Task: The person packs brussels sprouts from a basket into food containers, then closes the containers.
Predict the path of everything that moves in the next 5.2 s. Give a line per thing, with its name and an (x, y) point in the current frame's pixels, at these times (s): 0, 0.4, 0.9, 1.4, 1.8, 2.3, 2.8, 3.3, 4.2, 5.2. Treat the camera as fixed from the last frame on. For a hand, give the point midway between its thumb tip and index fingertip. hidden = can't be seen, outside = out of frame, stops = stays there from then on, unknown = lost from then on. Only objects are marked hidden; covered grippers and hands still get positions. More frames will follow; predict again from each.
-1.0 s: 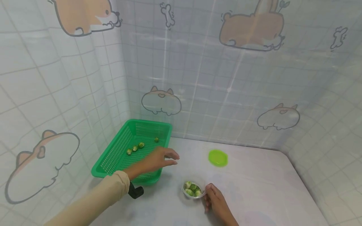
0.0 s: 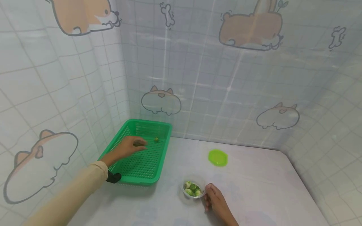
brussels sprout: (129, 152) (129, 152) (129, 152) (129, 151) (130, 150) (130, 150) (131, 150) (136, 149) (151, 151) (167, 155)
left hand: (140, 147) (133, 146) (127, 146) (126, 151) (125, 153) (126, 152) (127, 151) (132, 150) (147, 153) (163, 157)

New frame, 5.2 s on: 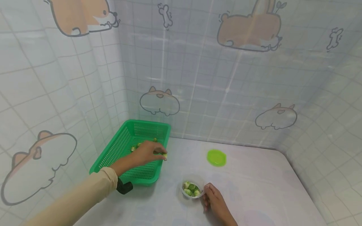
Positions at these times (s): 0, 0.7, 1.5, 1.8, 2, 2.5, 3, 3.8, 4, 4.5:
brussels sprout: (165, 156) (179, 169) (187, 183) stops
left hand: (161, 158) (175, 172) (184, 185) (184, 189) (184, 190) (184, 190) (184, 188) (173, 164) (165, 156) (149, 146)

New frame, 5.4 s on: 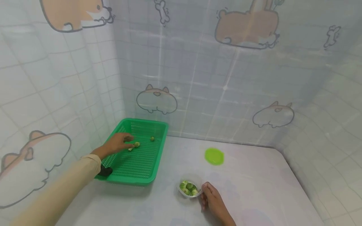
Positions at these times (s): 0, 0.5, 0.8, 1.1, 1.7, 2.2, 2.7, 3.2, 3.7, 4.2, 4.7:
brussels sprout: (130, 149) (130, 149) (130, 149) (131, 147) (132, 145) (140, 143) (150, 145) (164, 150) (175, 160) (185, 169) (194, 179)
left hand: (128, 143) (126, 144) (126, 146) (126, 149) (127, 146) (135, 143) (145, 146) (158, 152) (171, 162) (181, 172) (190, 182)

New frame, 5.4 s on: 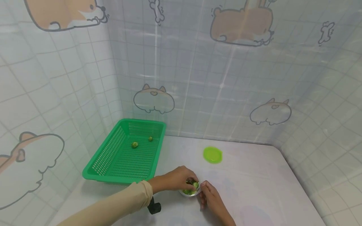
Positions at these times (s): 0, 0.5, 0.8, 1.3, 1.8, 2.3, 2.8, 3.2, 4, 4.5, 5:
brussels sprout: (135, 144) (135, 144) (135, 144) (135, 144) (135, 144) hidden hidden hidden (135, 144) (136, 143) (142, 139)
left hand: (193, 189) (193, 188) (192, 185) (182, 170) (165, 151) (149, 142) (138, 140) (132, 142) (130, 146) (131, 145) (138, 141)

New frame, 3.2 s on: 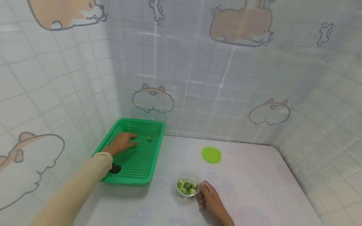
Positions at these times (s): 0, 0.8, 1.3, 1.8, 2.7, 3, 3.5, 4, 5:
brussels sprout: hidden (134, 144) (135, 143) (141, 139) (156, 146) (163, 151) (174, 159) (182, 168) (187, 177)
left hand: (131, 142) (129, 146) (130, 145) (136, 141) (152, 149) (159, 154) (170, 163) (178, 171) (184, 181)

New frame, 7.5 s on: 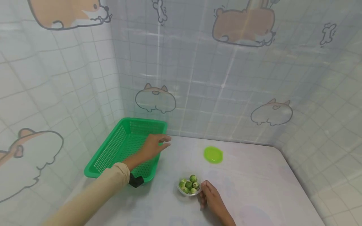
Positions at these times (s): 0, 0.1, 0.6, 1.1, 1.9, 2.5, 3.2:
left hand: (165, 143) (163, 141) (155, 135) (150, 135) (147, 138) (147, 138) (151, 136)

